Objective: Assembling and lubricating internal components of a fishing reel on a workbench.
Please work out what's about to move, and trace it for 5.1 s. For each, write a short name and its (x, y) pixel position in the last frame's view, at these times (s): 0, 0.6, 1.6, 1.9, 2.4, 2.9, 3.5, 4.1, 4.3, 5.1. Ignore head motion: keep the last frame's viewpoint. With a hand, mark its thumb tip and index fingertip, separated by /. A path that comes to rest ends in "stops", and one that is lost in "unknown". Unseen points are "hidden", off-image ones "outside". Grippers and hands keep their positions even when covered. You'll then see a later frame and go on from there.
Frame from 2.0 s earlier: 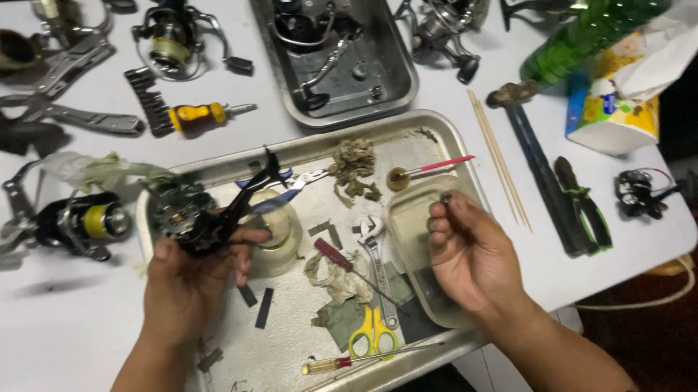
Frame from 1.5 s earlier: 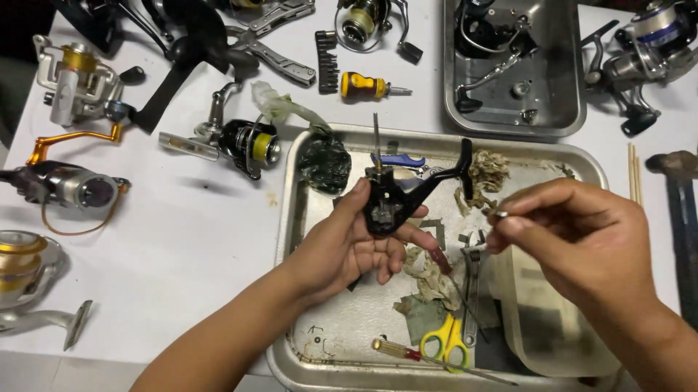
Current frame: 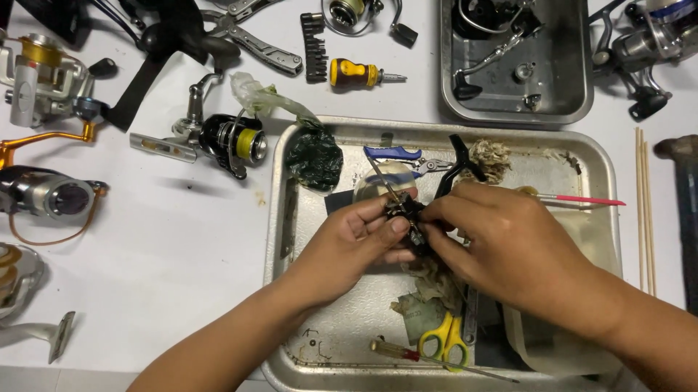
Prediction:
black fishing reel body: (417, 218) (417, 219) (415, 216) (415, 217) (416, 216) (416, 217) (420, 227) (426, 229) (427, 229) (417, 250)
left hand: (408, 227)/(425, 196) (406, 224)/(423, 197) (403, 219)/(420, 200) (408, 227)/(423, 200) (402, 223)/(419, 197) (403, 226)/(420, 198) (406, 232)/(421, 203) (408, 232)/(426, 206) (406, 228)/(426, 204) (407, 237)/(430, 213)
right hand: (430, 228)/(426, 219) (428, 228)/(418, 218) (432, 236)/(422, 219) (426, 239)/(434, 235) (439, 233)/(425, 217) (436, 233)/(436, 220) (450, 234)/(435, 228) (479, 232)/(444, 222) (484, 227)/(456, 224) (475, 252)/(426, 245)

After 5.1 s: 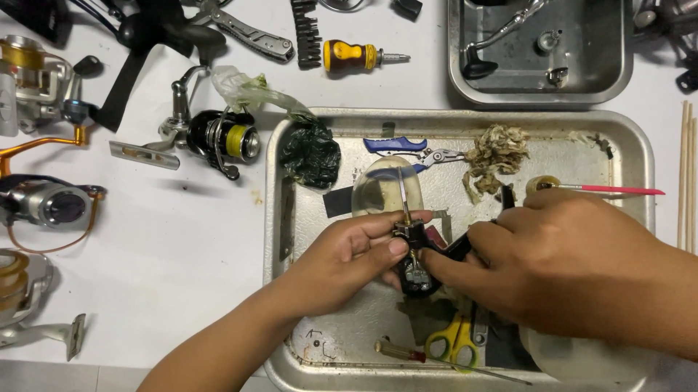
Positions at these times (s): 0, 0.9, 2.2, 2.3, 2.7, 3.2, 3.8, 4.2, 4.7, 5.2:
black fishing reel body: (418, 259) (411, 269) (405, 274) (397, 252) (390, 226) (409, 271) (396, 240) (396, 238) (367, 219) (374, 219)
crumpled white tissue: (441, 289) (441, 289) (441, 289) (441, 289) (427, 274) (435, 285) (425, 279) (429, 279) (430, 267) (427, 273)
left hand: (406, 248)/(434, 215) (405, 248)/(428, 219) (397, 243)/(424, 223) (381, 226)/(413, 204) (361, 241)/(377, 184) (409, 330)/(430, 259) (399, 264)/(409, 217) (405, 266)/(409, 216) (336, 205)/(389, 173) (345, 193)/(399, 180)
right hand: (484, 256)/(429, 250) (487, 262)/(435, 259) (539, 251)/(514, 226) (541, 242)/(532, 219) (458, 286)/(442, 273) (465, 303)/(450, 288) (455, 302)/(443, 283) (455, 304)/(443, 292) (451, 302)/(449, 285) (456, 302)/(440, 282)

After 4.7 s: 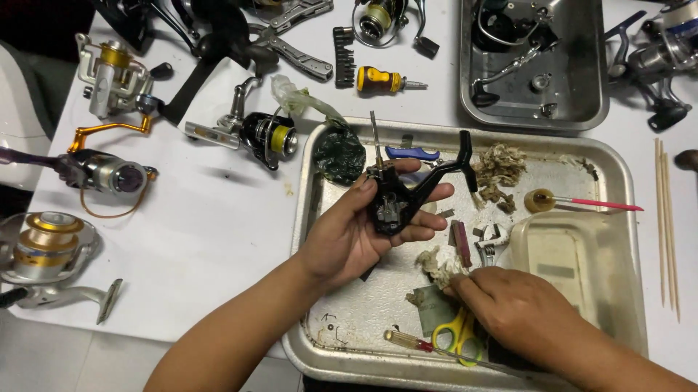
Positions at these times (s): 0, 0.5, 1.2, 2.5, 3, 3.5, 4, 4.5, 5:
black fishing reel body: (399, 200) (401, 206) (372, 188) (389, 196) (407, 190) (439, 217) (455, 242) stops
round silver drive gear: (540, 82) (540, 82) (540, 82) hidden (574, 106) (574, 191) (544, 221) (534, 218) (532, 217)
crumpled white tissue: (442, 267) (439, 272) (445, 287) stops
left hand: (376, 184)/(418, 166) (380, 181)/(424, 176) (344, 173)/(386, 162) (364, 172)/(404, 164) (385, 186)/(413, 158) (426, 234)/(446, 207) (444, 261)/(463, 222) (443, 256)/(462, 217) (441, 252)/(458, 219)
right hand: (460, 301)/(458, 284) (465, 301)/(450, 281) (527, 185)/(532, 177) (544, 82)/(544, 76) (587, 105)/(567, 87) (585, 214)/(589, 184) (554, 241)/(551, 202) (544, 233)/(530, 201) (548, 227)/(527, 200)

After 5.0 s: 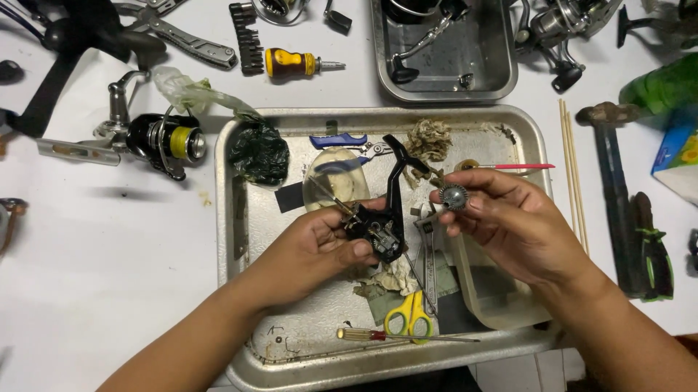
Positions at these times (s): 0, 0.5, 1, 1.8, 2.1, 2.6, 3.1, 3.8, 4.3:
black fishing reel body: (383, 230) (383, 229) (340, 271) (305, 293) stops
round silver drive gear: (454, 197) (449, 203) (490, 202) (495, 196) (499, 195) (471, 188) (442, 150) (368, 110) (372, 125)
left hand: (369, 251)/(386, 209) (369, 251)/(386, 209) (319, 296)/(347, 247) (291, 285)/(302, 253) (297, 282)/(302, 246) (332, 253)/(341, 217) (429, 177)/(437, 137) (360, 132)/(363, 106) (367, 149)/(374, 115)
right hand: (470, 204)/(448, 180) (465, 215)/(443, 187) (508, 212)/(491, 177) (485, 213)/(490, 177) (487, 215)/(483, 173) (467, 212)/(455, 174) (442, 177)/(439, 118) (438, 139)/(438, 139) (396, 266)/(403, 259)

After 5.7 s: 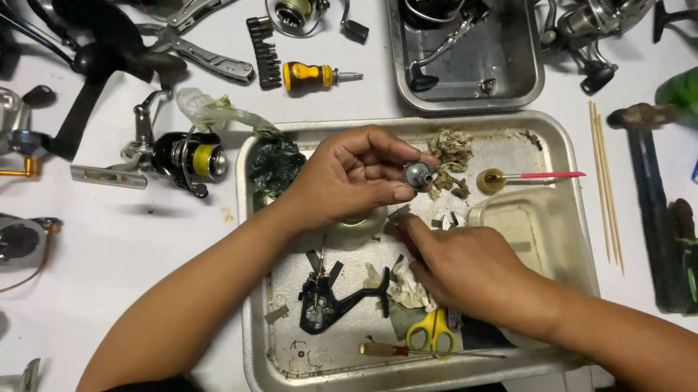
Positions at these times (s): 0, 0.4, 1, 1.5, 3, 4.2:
screwdriver with dark red handle: (404, 234) (494, 233) (611, 188) (585, 202) (561, 237) (572, 218)
right hand: (412, 263)/(409, 226) (499, 238)/(480, 221) (608, 187)/(648, 168) (565, 195)/(606, 191) (579, 232)/(490, 201) (547, 208)/(528, 201)

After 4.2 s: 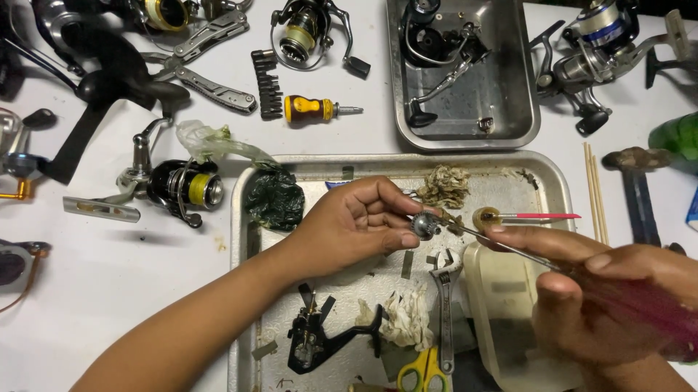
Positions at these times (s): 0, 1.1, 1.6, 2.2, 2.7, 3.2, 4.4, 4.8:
screwdriver with dark red handle: (574, 272) (601, 227) (591, 239) (599, 246) (599, 255) (599, 256) (589, 276) (596, 283)
right hand: (549, 262)/(530, 254) (597, 226)/(626, 216) (587, 237)/(624, 232) (597, 247)/(624, 238) (586, 254)/(596, 230) (585, 254)/(612, 237) (558, 267)/(513, 236) (580, 281)/(605, 257)

